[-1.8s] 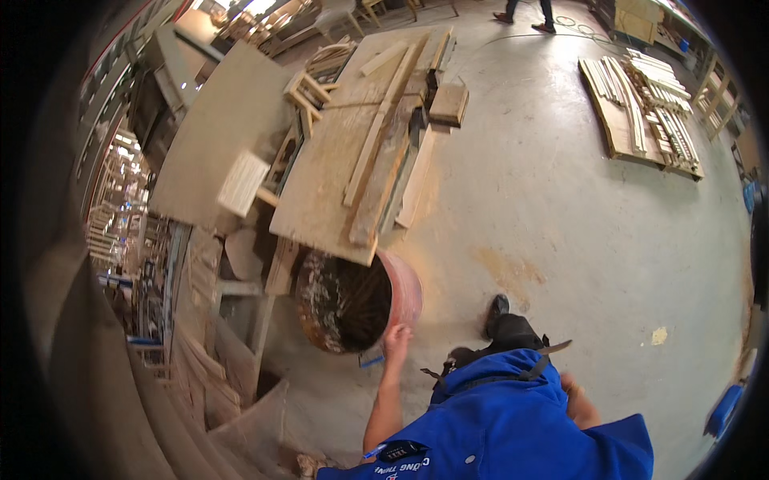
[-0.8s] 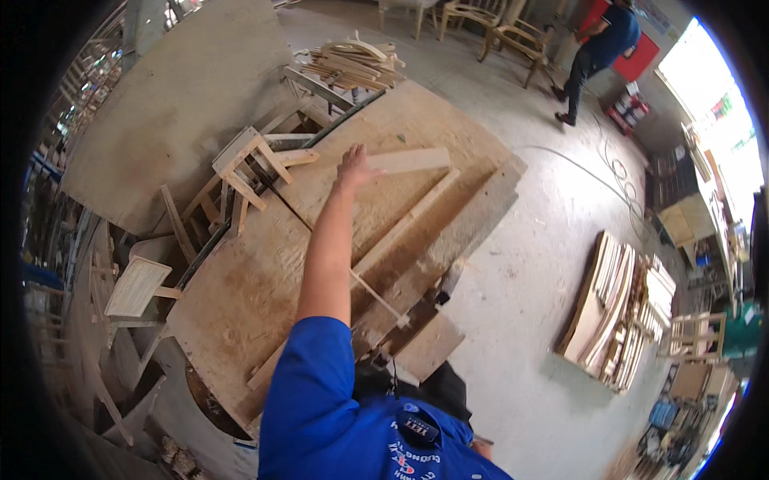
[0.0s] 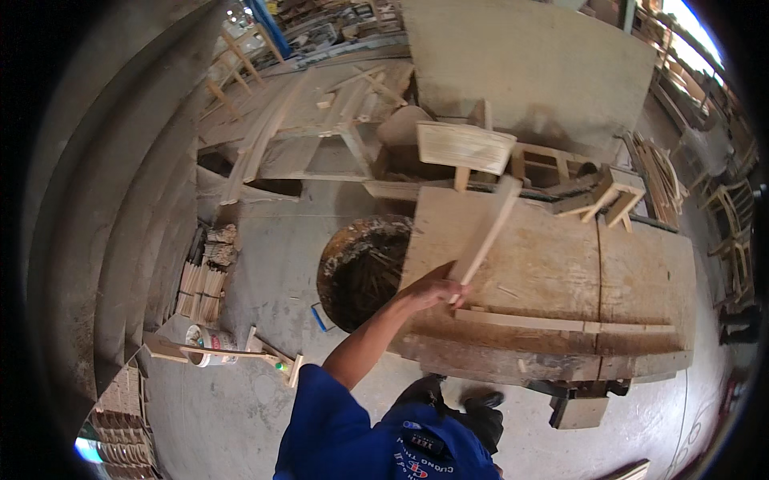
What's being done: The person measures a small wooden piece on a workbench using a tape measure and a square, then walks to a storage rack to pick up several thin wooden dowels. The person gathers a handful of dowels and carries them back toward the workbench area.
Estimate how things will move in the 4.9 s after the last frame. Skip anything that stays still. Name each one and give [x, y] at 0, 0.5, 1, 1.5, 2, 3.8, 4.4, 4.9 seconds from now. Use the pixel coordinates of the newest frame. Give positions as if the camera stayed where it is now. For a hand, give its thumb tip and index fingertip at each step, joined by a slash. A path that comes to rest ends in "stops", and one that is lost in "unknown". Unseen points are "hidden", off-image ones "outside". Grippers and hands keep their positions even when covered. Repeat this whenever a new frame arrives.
short wooden plank: [484, 240] [310, 270] [277, 107] hidden hidden hidden hidden hidden
plastic-wrapped wooden bar: hidden hidden hidden hidden [358, 229] [579, 310] stops
left hand: [465, 285]/[469, 276] [336, 290]/[329, 293] [309, 121]/[300, 128] [366, 108]/[360, 103] [344, 194]/[342, 188] [568, 318]/[568, 299] stops
right hand: [485, 460]/[480, 462] [456, 446]/[453, 445] [401, 452]/[398, 452] [376, 478]/[375, 478] outside/[369, 477] [616, 321]/[614, 323] stops

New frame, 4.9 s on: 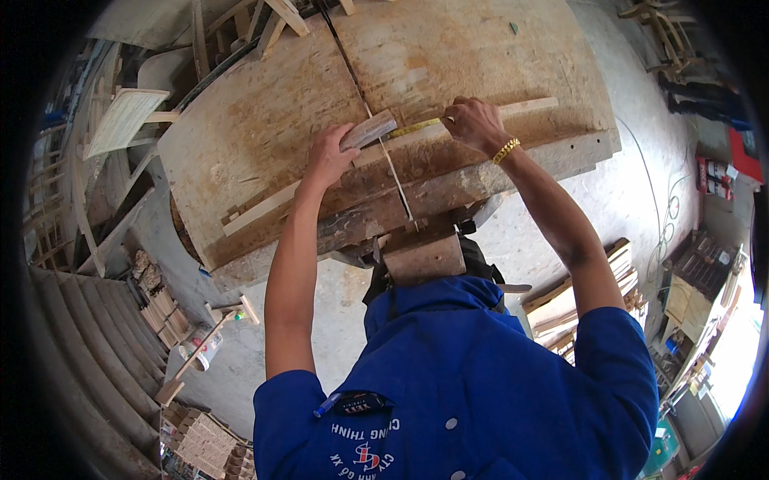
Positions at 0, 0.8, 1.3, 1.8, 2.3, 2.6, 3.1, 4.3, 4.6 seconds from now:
tape measure: [458, 118] [460, 118] [501, 112] [530, 97] [527, 98] [528, 99] [529, 82] stops
plywood sliding saw table: [373, 108] [373, 108] [373, 108] [373, 108] [373, 108] [373, 108] [373, 108] [353, 95] [358, 98]
right hand: [446, 117]/[452, 118] [446, 117]/[453, 118] [479, 105]/[479, 85] [510, 86]/[517, 67] [508, 90]/[515, 72] [510, 91]/[517, 72] [461, 96]/[468, 67] [460, 160]/[451, 156] [457, 164]/[447, 161]

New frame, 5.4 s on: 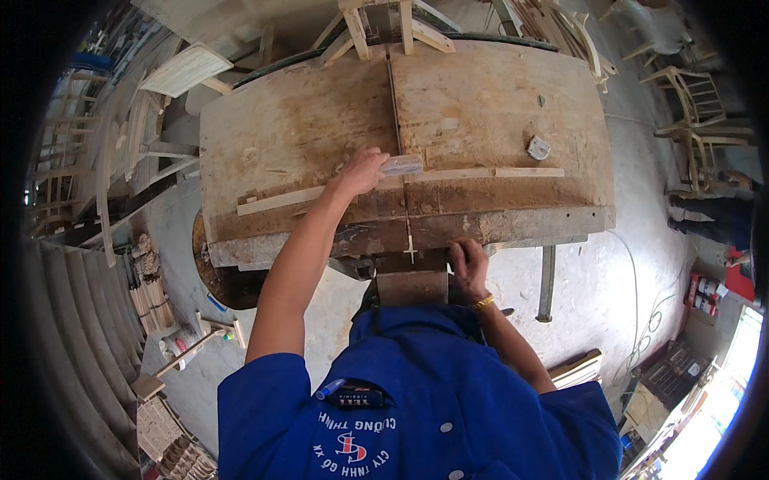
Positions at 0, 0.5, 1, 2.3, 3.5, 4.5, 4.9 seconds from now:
plastic-wrapped wooden bar: [398, 166] [400, 165] [399, 163] [342, 176] [342, 176] [342, 176] [379, 171]
tape measure: [538, 148] [538, 148] [538, 148] [477, 244] [418, 312] [527, 160] [532, 155]
small wrapped wooden block: hidden hidden hidden [347, 261] [266, 296] [288, 155] [287, 151]
left hand: [380, 175]/[385, 156] [383, 175]/[384, 155] [379, 170]/[382, 154] [357, 274]/[367, 231] [326, 283]/[270, 258] [300, 169]/[286, 150] [367, 183]/[368, 163]
right hand: [458, 244]/[459, 243] [452, 239]/[455, 246] [450, 233]/[455, 237] [454, 249]/[443, 226] [385, 318]/[377, 287] [510, 152]/[518, 139] [510, 146]/[518, 127]

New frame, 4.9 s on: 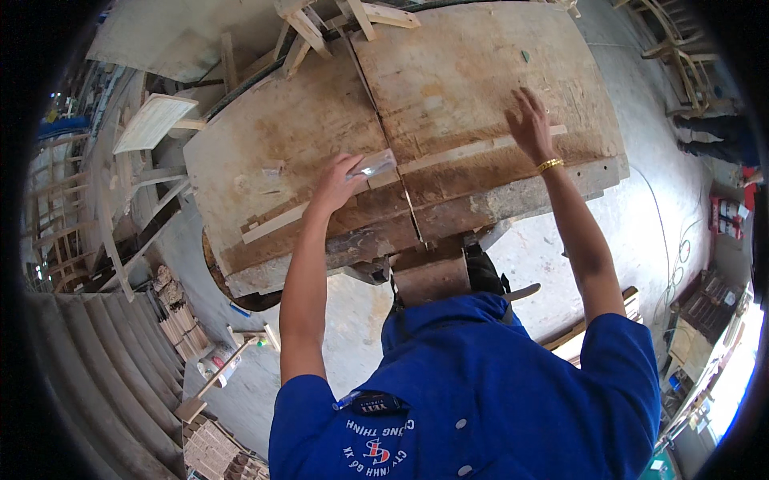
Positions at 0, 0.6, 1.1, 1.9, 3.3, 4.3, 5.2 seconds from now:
plastic-wrapped wooden bar: [371, 166] [384, 160] [390, 157] [390, 157] [386, 156] [377, 161] [392, 156]
small wrapped wooden block: hidden hidden hidden hidden hidden [411, 149] [511, 24]
left hand: [362, 179]/[358, 158] [379, 171]/[373, 152] [383, 167]/[380, 149] [382, 167]/[380, 148] [378, 161]/[369, 146] [378, 168]/[372, 153] [384, 164]/[376, 154]
right hand: [505, 111]/[510, 89] [423, 142]/[416, 136] [418, 144]/[409, 139] [413, 147]/[411, 139] [410, 147]/[413, 139] [418, 148]/[418, 133] [410, 146]/[408, 141]

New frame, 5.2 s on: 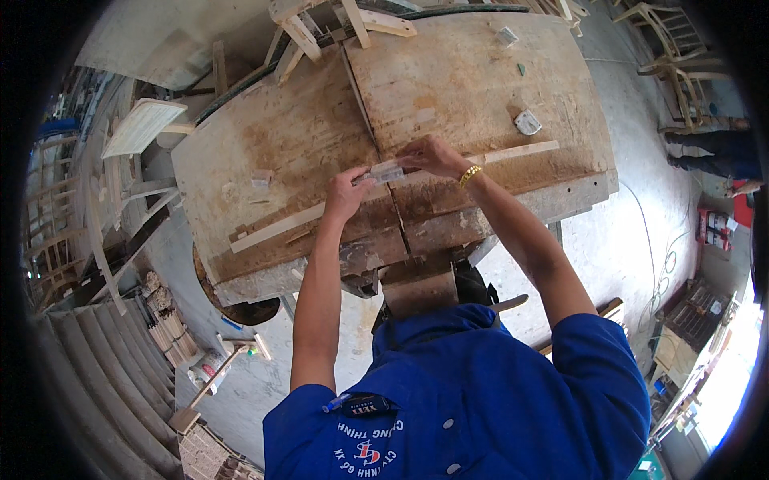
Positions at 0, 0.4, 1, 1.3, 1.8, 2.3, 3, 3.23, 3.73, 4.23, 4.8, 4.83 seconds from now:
plastic-wrapped wooden bar: [383, 172] [385, 171] [387, 172] [387, 170] [381, 172] [380, 171] [380, 164] [377, 165] [377, 177] [319, 252] [317, 271] [318, 273]
small wrapped wooden block: hidden hidden hidden hidden hidden hidden hidden hidden [388, 171] [297, 148] [203, 180] [203, 180]
left hand: [375, 179]/[367, 169] [375, 179]/[369, 170] [375, 178]/[368, 170] [376, 178]/[369, 169] [358, 246]/[355, 237] [366, 258]/[363, 250] [357, 244]/[355, 241] [356, 249]/[355, 247] [376, 181]/[363, 173] [313, 254]/[310, 250] [317, 269]/[309, 260] [317, 274]/[309, 265]
right hand: [401, 161]/[399, 156] [402, 162]/[400, 156] [400, 165]/[402, 157] [397, 166]/[399, 157] [396, 165]/[396, 156] [396, 165]/[396, 154] [391, 161]/[392, 149] [389, 161]/[391, 153] [397, 177]/[398, 156] [291, 176]/[304, 178] [496, 43]/[507, 23] [494, 48]/[503, 27]

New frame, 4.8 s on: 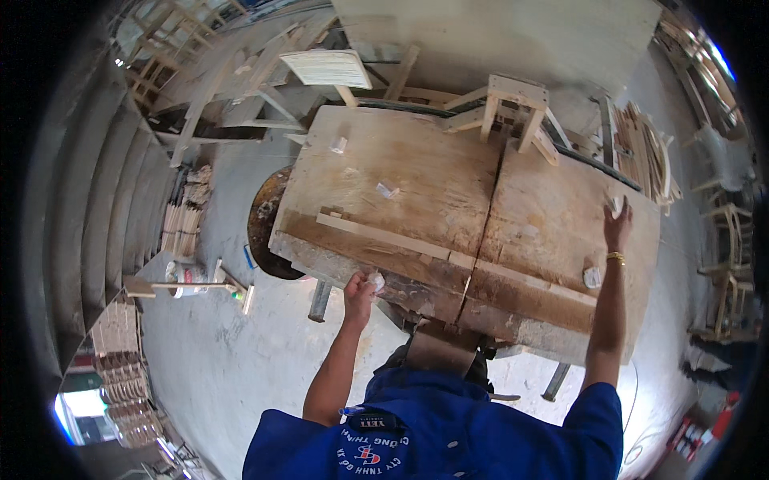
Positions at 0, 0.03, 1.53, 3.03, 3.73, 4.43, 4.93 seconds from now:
plastic-wrapped wooden bar: [375, 282] [375, 284] [266, 244] hidden hidden hidden hidden
small wrapped wooden block: [616, 205] [613, 207] [345, 167] hidden hidden hidden hidden
left hand: [376, 280]/[375, 269] [373, 284]/[372, 273] [287, 270]/[292, 273] [424, 265]/[422, 259] [487, 386]/[489, 375] [587, 463]/[585, 457] [626, 474]/[625, 469]
right hand: [607, 209]/[623, 198] [602, 212]/[618, 199] [466, 351]/[466, 348] [509, 321]/[511, 320] [437, 442]/[426, 440] outside outside

